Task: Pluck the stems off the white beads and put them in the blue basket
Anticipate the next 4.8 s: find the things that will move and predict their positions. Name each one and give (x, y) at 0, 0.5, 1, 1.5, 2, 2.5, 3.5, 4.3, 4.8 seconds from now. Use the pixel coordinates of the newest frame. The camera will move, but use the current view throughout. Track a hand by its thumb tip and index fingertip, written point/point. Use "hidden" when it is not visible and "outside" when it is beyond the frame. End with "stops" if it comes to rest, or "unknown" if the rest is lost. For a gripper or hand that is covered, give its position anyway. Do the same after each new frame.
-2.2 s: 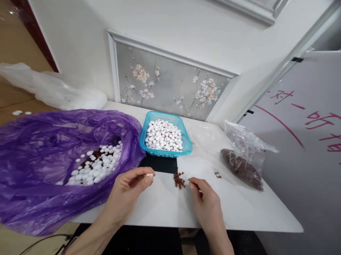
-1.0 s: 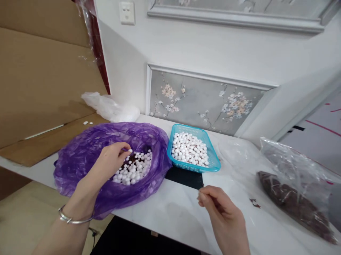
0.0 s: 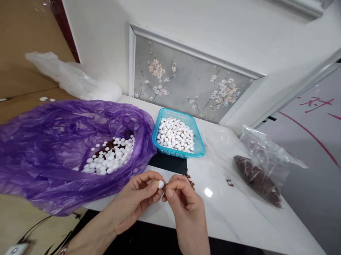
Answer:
white bead: hidden hidden hidden hidden hidden hidden (143, 171) (163, 191) (163, 195)
thin metal pick tool: (163, 194) (172, 189) (180, 184) (187, 179) (197, 187) (195, 188) hidden hidden hidden
left hand: (162, 183)/(163, 183) (161, 186)/(162, 184) (161, 188)/(161, 185) (158, 179)/(160, 178) (171, 182)/(172, 178) (159, 139)/(163, 127) (144, 173)/(146, 169) (165, 186)/(167, 192) (165, 191)/(166, 198)
right hand: (168, 188)/(167, 200) (169, 187)/(166, 196) (166, 186)/(165, 191) (191, 181)/(189, 177) (199, 188)/(195, 186) (198, 189)/(195, 190) (194, 191)/(193, 192) (171, 195)/(169, 203) (168, 196)/(168, 203)

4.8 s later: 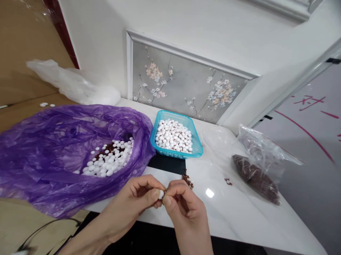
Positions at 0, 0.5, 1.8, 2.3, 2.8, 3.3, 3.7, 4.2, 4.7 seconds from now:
white bead: hidden hidden hidden hidden hidden (138, 173) (155, 186) (158, 188) (158, 189)
thin metal pick tool: hidden hidden (190, 184) (192, 187) (200, 190) (184, 194) (162, 199) (160, 196) (160, 195)
left hand: (163, 190)/(164, 197) (163, 191)/(165, 192) (177, 147)/(176, 134) (124, 148)/(133, 145) (116, 154)/(127, 151) (139, 177)/(140, 171) (155, 188)/(162, 185) (158, 189)/(160, 186) (158, 191)/(161, 189)
right hand: (166, 195)/(166, 202) (163, 191)/(170, 191) (194, 184)/(190, 185) (195, 186)/(191, 183) (198, 187)/(195, 184) (192, 191)/(190, 189) (168, 195)/(166, 198) (164, 194)/(161, 200) (164, 193)/(161, 198)

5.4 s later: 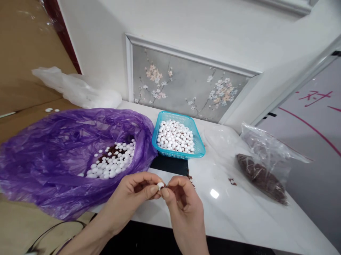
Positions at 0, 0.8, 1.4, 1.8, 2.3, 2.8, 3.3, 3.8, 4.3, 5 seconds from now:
white bead: (160, 186) (168, 150) hidden hidden hidden hidden hidden hidden hidden hidden
white bead: hidden hidden hidden hidden (147, 180) (157, 186) (160, 188) (161, 189) (161, 189) (162, 183)
thin metal pick tool: (181, 190) (194, 186) (196, 191) (194, 190) (170, 203) (160, 203) (165, 193) hidden hidden hidden
left hand: (161, 187)/(163, 184) (172, 153)/(171, 147) (119, 151)/(126, 149) (114, 169)/(124, 167) (147, 179)/(150, 176) (156, 182)/(162, 180) (161, 185)/(164, 185) (161, 186)/(163, 188) (162, 188)/(162, 188) (161, 182)/(164, 182)
right hand: (167, 189)/(168, 190) (198, 188)/(193, 190) (197, 190)/(195, 187) (200, 191)/(197, 191) (177, 193)/(173, 192) (168, 193)/(163, 194) (170, 191)/(166, 200) (170, 194)/(166, 202) (170, 192)/(167, 202) (169, 186)/(166, 186)

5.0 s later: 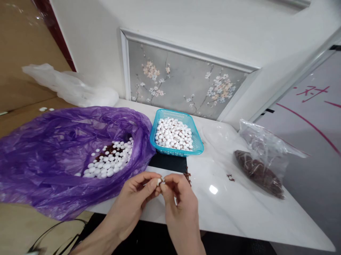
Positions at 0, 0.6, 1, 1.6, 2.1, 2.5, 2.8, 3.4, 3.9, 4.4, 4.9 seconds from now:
white bead: (160, 181) (159, 181) (162, 174) hidden hidden hidden hidden hidden hidden hidden hidden
white bead: hidden hidden hidden hidden hidden (142, 177) (155, 185) (156, 188) (155, 191) (156, 182) (161, 184)
thin metal pick tool: hidden (199, 184) (183, 184) (180, 188) (177, 192) (174, 195) (161, 195) hidden hidden hidden hidden
left hand: (159, 180)/(162, 180) (162, 184)/(162, 177) (166, 175)/(166, 168) (131, 148)/(142, 144) (109, 159)/(116, 163) (143, 178)/(143, 173) (157, 182)/(160, 184) (156, 188)/(158, 186) (157, 192)/(157, 190) (156, 181)/(159, 178) (165, 185)/(165, 182)
right hand: (167, 184)/(164, 184) (204, 183)/(197, 181) (190, 185)/(183, 184) (191, 189)/(187, 189) (190, 190)/(186, 190) (180, 190)/(178, 193) (167, 190)/(165, 201) (165, 190)/(161, 198) (162, 190)/(161, 195) (194, 179)/(191, 178) (194, 188)/(189, 189)

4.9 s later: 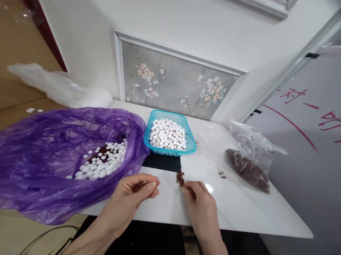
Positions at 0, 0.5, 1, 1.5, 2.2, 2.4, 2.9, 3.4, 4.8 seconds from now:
white bead: hidden hidden hidden hidden (146, 187) (146, 189) (148, 189) (148, 185) (153, 189)
thin metal pick tool: hidden hidden (184, 188) hidden hidden hidden hidden (161, 191) hidden
left hand: (158, 184)/(158, 182) (170, 140)/(168, 128) (106, 158)/(116, 152) (105, 164)/(111, 160) (146, 184)/(147, 189) (145, 184)/(147, 189) (149, 186)/(149, 191) (146, 179)/(151, 183) (158, 195)/(159, 187)
right hand: (187, 187)/(183, 188) (186, 186)/(183, 187) (191, 188)/(190, 188) (176, 194)/(177, 193) (152, 191)/(150, 197) (152, 191)/(149, 199) (151, 190)/(151, 197) (167, 185)/(163, 180) (183, 188)/(180, 189)

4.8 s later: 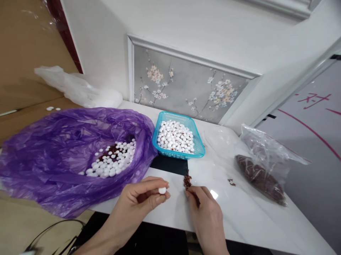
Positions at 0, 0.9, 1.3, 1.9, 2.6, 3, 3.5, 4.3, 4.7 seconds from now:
white bead: hidden hidden hidden (148, 180) (160, 186) (161, 187) (162, 188) (161, 186) (163, 185)
thin metal pick tool: hidden hidden hidden hidden hidden hidden hidden (195, 186) (188, 184)
left hand: (167, 196)/(169, 188) (108, 150)/(117, 146) (93, 168)/(101, 166) (147, 180)/(149, 177) (159, 183)/(160, 189) (160, 185)/(160, 188) (163, 186)/(162, 187) (164, 185)/(165, 185) (164, 186)/(166, 181)
right hand: (190, 191)/(187, 192) (194, 191)/(192, 189) (192, 193)/(190, 190) (174, 195)/(173, 195) (166, 191)/(163, 196) (166, 189)/(162, 195) (165, 187)/(166, 189) (199, 187)/(194, 186) (194, 185)/(188, 187)

